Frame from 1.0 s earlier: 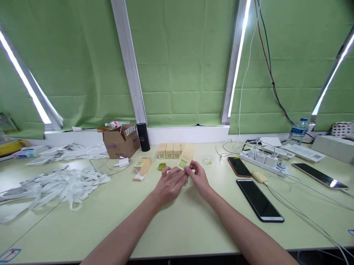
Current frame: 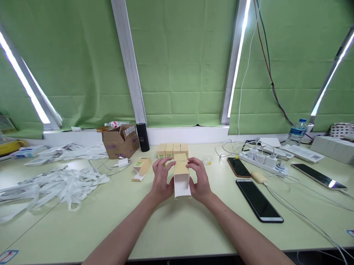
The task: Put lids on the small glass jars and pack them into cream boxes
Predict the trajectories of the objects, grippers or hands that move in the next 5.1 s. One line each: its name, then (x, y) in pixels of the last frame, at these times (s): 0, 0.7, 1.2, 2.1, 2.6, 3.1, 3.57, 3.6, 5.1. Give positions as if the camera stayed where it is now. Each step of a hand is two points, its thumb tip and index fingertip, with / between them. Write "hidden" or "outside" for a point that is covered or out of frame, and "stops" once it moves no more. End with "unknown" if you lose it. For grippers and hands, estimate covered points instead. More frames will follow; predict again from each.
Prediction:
cream cardboard box with green label: (181, 173) (181, 174) (182, 171) (179, 163) (181, 167) (179, 168) (180, 168) stops
left hand: (175, 175)/(176, 164) (175, 173)/(175, 170) (177, 175)/(175, 161) (173, 167)/(170, 158) (178, 173)/(178, 162) (176, 169)/(175, 161) (178, 170)/(177, 162) (178, 170)/(177, 162) (180, 175)/(179, 161)
right hand: (189, 175)/(186, 167) (188, 177)/(183, 175) (186, 177)/(188, 160) (183, 173)/(181, 163) (189, 168)/(184, 160) (184, 172)/(182, 162) (184, 171)/(183, 162) (184, 171)/(183, 162) (185, 168)/(184, 162)

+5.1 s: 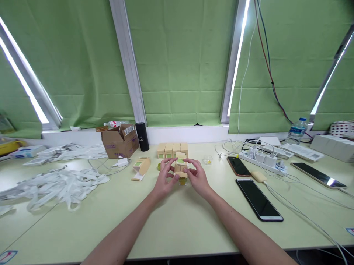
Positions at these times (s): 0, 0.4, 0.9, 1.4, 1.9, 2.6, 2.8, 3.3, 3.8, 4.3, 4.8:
cream cardboard box with green label: (181, 166) (179, 164) (178, 164) (178, 163) (178, 161) (180, 156) (180, 154) (164, 161) (169, 170) (175, 174) (175, 175)
small glass jar with green lid: (182, 182) (182, 182) (182, 182) (182, 182) (182, 182) (182, 182) (182, 182) (182, 182) (183, 177) (188, 174) (187, 174)
left hand: (179, 174)/(178, 160) (176, 170)/(175, 162) (175, 169)/(174, 162) (176, 170)/(175, 162) (178, 170)/(174, 164) (174, 168)/(175, 160) (174, 168)/(174, 157) (169, 164)/(162, 161) (170, 171)/(167, 163) (176, 175)/(170, 163) (173, 167)/(174, 165)
right hand: (184, 168)/(183, 161) (184, 170)/(182, 162) (182, 173)/(181, 163) (182, 173)/(181, 164) (183, 170)/(181, 164) (182, 172)/(180, 162) (180, 176)/(177, 165) (181, 181)/(174, 177) (187, 182)/(183, 169) (191, 177)/(189, 166) (192, 177)/(189, 169)

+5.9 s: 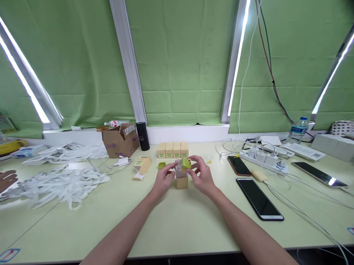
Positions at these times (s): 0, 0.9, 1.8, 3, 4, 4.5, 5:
small glass jar with green lid: (186, 164) (182, 174) (182, 177) (183, 177) hidden hidden hidden
left hand: (176, 172)/(179, 163) (175, 173)/(179, 164) (177, 173)/(180, 165) (178, 171)/(179, 163) (180, 173)/(177, 166) (179, 173)/(179, 171) (177, 174)/(178, 173)
right hand: (188, 170)/(189, 160) (186, 179)/(182, 172) (184, 173)/(182, 174) (188, 170)/(189, 165) (184, 173)/(186, 166) (186, 174)/(185, 170) (187, 175)/(187, 173)

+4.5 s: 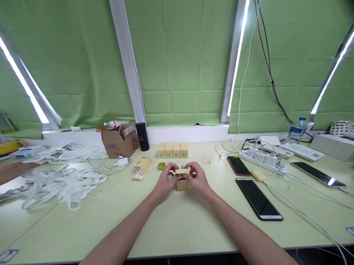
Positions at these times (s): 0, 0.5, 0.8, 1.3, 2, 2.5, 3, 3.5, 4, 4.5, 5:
cream cardboard box with green label: (183, 180) (182, 181) (182, 183) (182, 183) (183, 181) (182, 180) (183, 178) (182, 175) (183, 175) (183, 174) (195, 152)
left hand: (179, 174)/(178, 171) (177, 175)/(178, 173) (178, 178)/(179, 177) (178, 179)/(179, 179) (178, 181)/(179, 184) (172, 175)/(177, 172) (170, 175)/(176, 171) (173, 177)/(175, 178) (172, 178)/(174, 179) stops
right hand: (185, 175)/(185, 170) (187, 175)/(187, 174) (186, 178)/(186, 177) (188, 179)/(187, 179) (188, 182)/(187, 184) (190, 182)/(185, 170) (191, 174)/(190, 167) (193, 169)/(192, 166) (193, 181)/(189, 178) (186, 183)/(184, 167) (198, 154)/(197, 147)

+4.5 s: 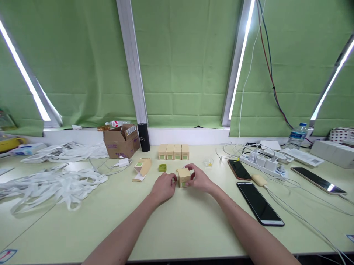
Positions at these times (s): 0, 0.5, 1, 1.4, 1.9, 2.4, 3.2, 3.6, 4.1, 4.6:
cream cardboard box with green label: (184, 177) (196, 154) (194, 156) (194, 154) (193, 152) stops
green square lid: (163, 168) (163, 168) (163, 168) (163, 168) (163, 168) (163, 168) (163, 168) (163, 168) (165, 170) (170, 165)
left hand: (174, 182)/(176, 182) (174, 182)/(176, 183) (174, 182)/(176, 183) (174, 183)/(176, 183) (174, 183)/(176, 183) (174, 183)/(176, 184) (162, 172)/(165, 170) (160, 173)/(161, 169) (163, 172)/(164, 172) (168, 170)/(168, 162)
right hand: (187, 185)/(185, 169) (199, 157)/(198, 149) (199, 159)/(198, 156) (199, 162)/(195, 157) (197, 160)/(194, 156) (197, 161)/(194, 156) (189, 183)/(188, 183) (189, 183)/(188, 183) (189, 183)/(187, 184) (181, 183)/(177, 178)

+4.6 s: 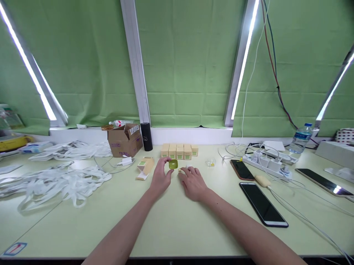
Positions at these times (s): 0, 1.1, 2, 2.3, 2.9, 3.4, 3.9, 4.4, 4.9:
green square lid: (173, 164) (180, 169) (182, 173) (180, 173) (184, 174) (192, 180) (192, 178) (185, 172) (180, 168)
small gold lid knob: hidden (187, 176) (196, 168) (194, 170) hidden hidden hidden hidden (194, 166)
left hand: (171, 169)/(171, 161) (178, 173)/(177, 164) (181, 166)/(179, 172) (179, 163)/(178, 174) (182, 166)/(182, 178) (181, 179)/(183, 171) (181, 181)/(183, 174) (186, 178)/(185, 170) (177, 165)/(181, 162)
right hand: (183, 182)/(180, 177) (188, 178)/(186, 175) (194, 168)/(196, 167) (194, 169)/(194, 172) (186, 178)/(187, 165) (189, 174)/(190, 167) (193, 183)/(190, 167) (185, 175)/(190, 162) (195, 167)/(193, 167)

